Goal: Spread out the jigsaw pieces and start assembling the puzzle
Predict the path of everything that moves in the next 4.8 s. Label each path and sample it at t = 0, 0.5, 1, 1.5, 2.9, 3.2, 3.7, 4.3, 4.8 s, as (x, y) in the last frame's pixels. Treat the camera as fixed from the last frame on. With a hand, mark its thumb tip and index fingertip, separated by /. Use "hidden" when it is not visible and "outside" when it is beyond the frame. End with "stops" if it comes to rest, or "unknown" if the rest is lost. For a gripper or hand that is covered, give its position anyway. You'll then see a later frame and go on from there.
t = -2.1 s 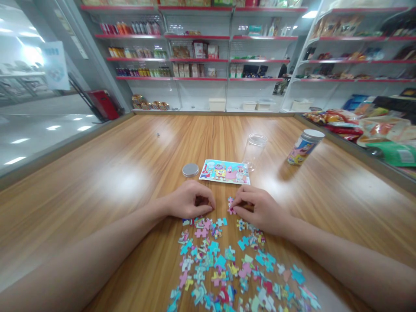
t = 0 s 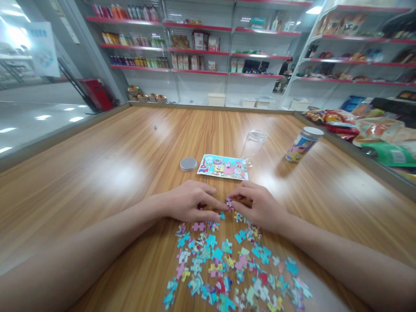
bright pink jigsaw piece: (230, 207) (231, 206) (232, 206) (232, 206) (225, 197) (224, 198) (228, 201) stops
left hand: (218, 222)/(228, 212) (221, 225)/(228, 216) (222, 225)/(230, 215) (223, 225)/(230, 215) (218, 202)/(223, 202) (219, 205)/(226, 203) (219, 210)/(231, 206) stops
right hand: (233, 203)/(229, 200) (235, 200)/(233, 198) (233, 199)/(232, 198) (235, 196)/(232, 196) (235, 196)/(234, 195) (236, 196)/(235, 197) (237, 198)/(236, 198) stops

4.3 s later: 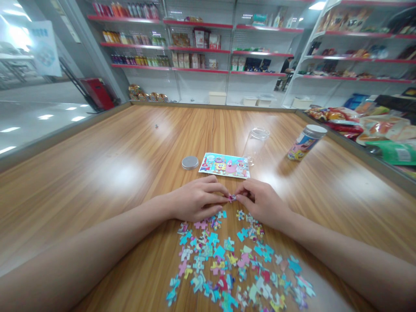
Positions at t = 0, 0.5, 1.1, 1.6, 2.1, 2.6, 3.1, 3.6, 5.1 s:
left hand: (222, 209)/(234, 203) (222, 212)/(234, 202) (225, 217)/(235, 208) (226, 213)/(232, 210) (220, 202)/(231, 200) (222, 209)/(231, 209) (224, 212)/(233, 208) (224, 212)/(234, 208) (208, 213)/(216, 211)
right hand: (239, 196)/(238, 198) (239, 197)/(240, 199) (238, 194)/(236, 194) (239, 196)/(233, 198) (242, 193)/(236, 193) (239, 200)/(231, 202) (241, 199)/(233, 201) (241, 199)/(234, 203) (231, 239)/(218, 222)

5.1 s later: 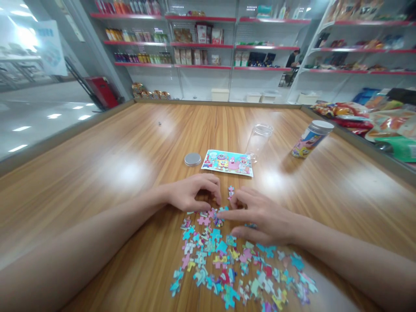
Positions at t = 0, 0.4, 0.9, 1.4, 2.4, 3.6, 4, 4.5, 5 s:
white multicolored jigsaw piece: hidden (211, 207) (211, 207) (214, 207) (209, 209) (218, 210) stops
left hand: (211, 209)/(219, 207) (216, 202)/(218, 203) (215, 203)/(216, 200) (216, 209)/(218, 205) (207, 202)/(217, 208) (217, 208)/(220, 205) (217, 208)/(216, 205) (217, 208)/(216, 205) (216, 213)/(222, 208)
right hand: (234, 234)/(220, 218) (233, 230)/(223, 219) (239, 212)/(234, 212) (236, 221)/(225, 217) (252, 210)/(239, 217) (239, 216)/(222, 214) (240, 216)/(222, 216) (239, 215)/(229, 217) (238, 218)/(224, 218)

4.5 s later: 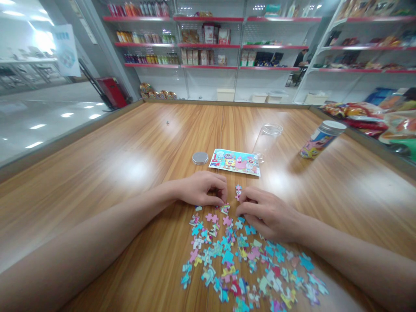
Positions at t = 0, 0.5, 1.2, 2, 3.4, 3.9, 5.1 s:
white multicolored jigsaw piece: (225, 209) (225, 210) (216, 213) hidden hidden hidden hidden
pale patterned jigsaw piece: hidden hidden hidden hidden hidden (258, 235) (240, 204)
left hand: (224, 206)/(223, 203) (224, 211)/(229, 206) (223, 210)/(216, 205) (226, 202)/(215, 203) (223, 203)/(213, 203) (225, 200)/(228, 200) (225, 198)/(239, 200)
right hand: (246, 214)/(236, 216) (245, 217)/(231, 216) (256, 195)/(242, 193) (261, 271)/(244, 244) (261, 254)/(247, 241) (261, 251)/(259, 247) (246, 218)/(241, 209)

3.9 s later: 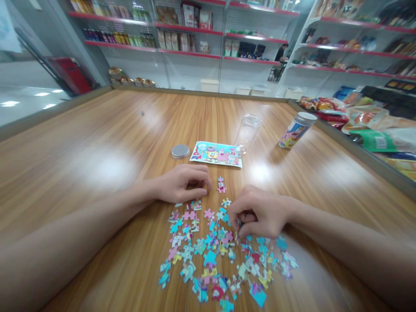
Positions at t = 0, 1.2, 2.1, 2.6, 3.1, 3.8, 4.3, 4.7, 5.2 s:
pale patterned jigsaw piece: (239, 224) (222, 196) (224, 210) hidden hidden hidden hidden hidden hidden
green and pink jigsaw piece: hidden (197, 205) (197, 205) (203, 203) (203, 203) (215, 201) (222, 197) stops
left hand: (207, 193)/(210, 193) (207, 191)/(221, 192) (202, 199)/(221, 193) (208, 194)/(219, 194) (205, 197)/(221, 193) (210, 203)/(221, 193) (207, 204)/(223, 193) (203, 199)/(224, 190) (206, 200)/(225, 189)
right hand: (242, 239)/(240, 235) (228, 209)/(223, 200) (233, 210)/(225, 210) (220, 222)/(208, 208) (221, 222)/(208, 209) (217, 207)/(216, 200) (222, 202)/(224, 195) (226, 201)/(224, 189) (224, 202)/(225, 190)

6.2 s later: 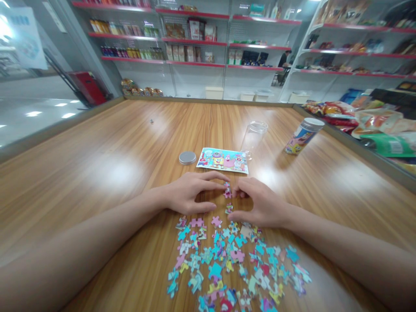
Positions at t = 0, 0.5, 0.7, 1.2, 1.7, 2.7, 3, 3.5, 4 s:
green and pink jigsaw piece: (229, 209) (228, 205) (229, 206) (231, 205) (228, 203) (228, 203) (228, 204) (227, 218) hidden
right hand: (229, 220)/(235, 199) (231, 211)/(229, 202) (232, 211)/(231, 205) (233, 212)/(234, 205) (231, 209)/(232, 201) (230, 207)/(233, 204) (230, 209)/(231, 206) (230, 219)/(241, 223) (228, 230)/(220, 226)

